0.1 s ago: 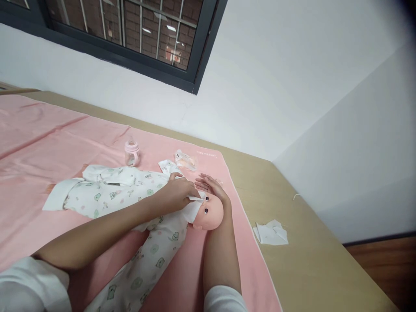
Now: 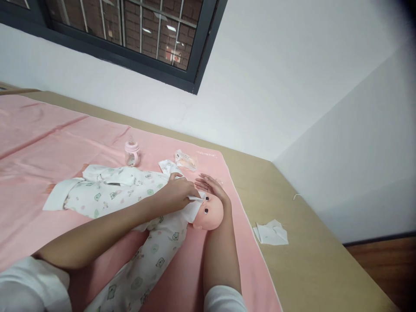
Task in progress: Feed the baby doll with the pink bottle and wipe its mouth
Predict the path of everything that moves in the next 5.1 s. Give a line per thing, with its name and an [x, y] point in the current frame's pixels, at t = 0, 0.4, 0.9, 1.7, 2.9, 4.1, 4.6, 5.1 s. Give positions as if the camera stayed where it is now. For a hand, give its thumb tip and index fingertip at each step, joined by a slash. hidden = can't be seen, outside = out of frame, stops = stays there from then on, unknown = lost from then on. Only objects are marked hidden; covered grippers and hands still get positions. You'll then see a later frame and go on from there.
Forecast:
white tissue: [193, 209] [192, 205] [188, 198] [121, 165] hidden [183, 154] stops
left hand: [194, 195]/[197, 203] [191, 193]/[194, 198] [191, 186]/[193, 192] [161, 165]/[173, 167] [108, 125]/[115, 126] [123, 149]/[121, 135] [132, 155]/[133, 139] [134, 155]/[134, 144]
right hand: [205, 177]/[201, 174] [205, 177]/[201, 174] [216, 174]/[211, 166] [168, 164]/[169, 162] unknown

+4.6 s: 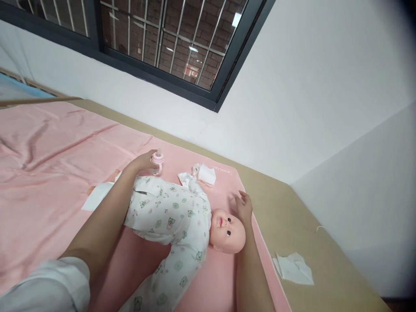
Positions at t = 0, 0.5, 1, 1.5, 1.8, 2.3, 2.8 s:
pink baby bottle: [157, 162] [157, 163] [174, 162] [203, 190] stops
clear bottle cap: [235, 198] [239, 203] [264, 188] [238, 196] [234, 194] [230, 194] [231, 198]
left hand: [158, 167]/[159, 151] [158, 166]/[159, 156] [176, 167]/[181, 153] [200, 199]/[210, 178] [200, 198]/[217, 177] [197, 198]/[214, 180] [197, 198]/[212, 182]
right hand: [237, 195]/[239, 191] [233, 202]/[240, 196] [254, 187]/[263, 180] [221, 195]/[224, 175] [216, 195]/[221, 172] [213, 195]/[217, 175] [212, 199]/[215, 176]

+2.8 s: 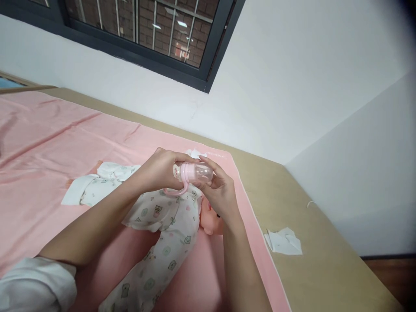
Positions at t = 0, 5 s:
pink baby bottle: [186, 172] [234, 178]
clear bottle cap: [203, 173] [243, 171]
right hand: [195, 181]/[199, 157] [227, 183]/[240, 176]

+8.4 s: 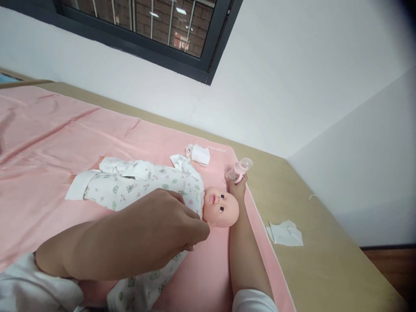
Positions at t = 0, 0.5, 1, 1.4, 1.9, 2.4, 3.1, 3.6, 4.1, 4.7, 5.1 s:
pink baby bottle: [237, 172] [237, 173] [235, 173] [236, 172] [236, 173] [235, 174] [221, 161] [196, 174] [192, 176] [190, 173] [174, 147]
clear bottle cap: [246, 165] [246, 165] [246, 164] [246, 165] [246, 165] [246, 166] [246, 153] [217, 166] [214, 169] [213, 166] [278, 157]
left hand: [181, 228]/[182, 248] [178, 224]/[191, 227] [178, 217]/[188, 227] [172, 214]/[189, 224] [171, 218]/[199, 229] [178, 219]/[189, 227] [201, 183]/[209, 159] [189, 181]/[201, 166] [188, 182]/[195, 172] [185, 180]/[196, 167] [167, 157]/[175, 139]
right hand: [229, 177]/[242, 171] [229, 177]/[242, 171] [240, 165]/[258, 159] [242, 165]/[257, 161] [242, 166]/[256, 160] [238, 168]/[251, 161] [240, 156]/[254, 145] [209, 174]/[218, 150] [208, 177]/[217, 155] [206, 172]/[216, 152] [268, 157]/[288, 146]

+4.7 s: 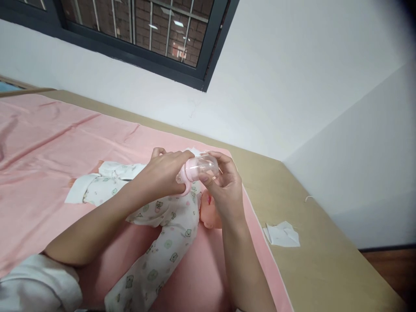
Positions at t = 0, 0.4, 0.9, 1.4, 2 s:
pink baby bottle: [185, 174] [171, 150] [158, 149] [154, 153] [152, 153]
clear bottle cap: [206, 167] [267, 158] [232, 182] stops
left hand: [181, 181]/[191, 169] [165, 159]/[172, 143] [159, 154]/[156, 143] [152, 162]/[151, 146] [151, 160]/[145, 147]
right hand: [200, 172]/[209, 154] [258, 159]/[275, 148] [230, 180]/[235, 173] [228, 182]/[233, 175] [227, 182]/[233, 175]

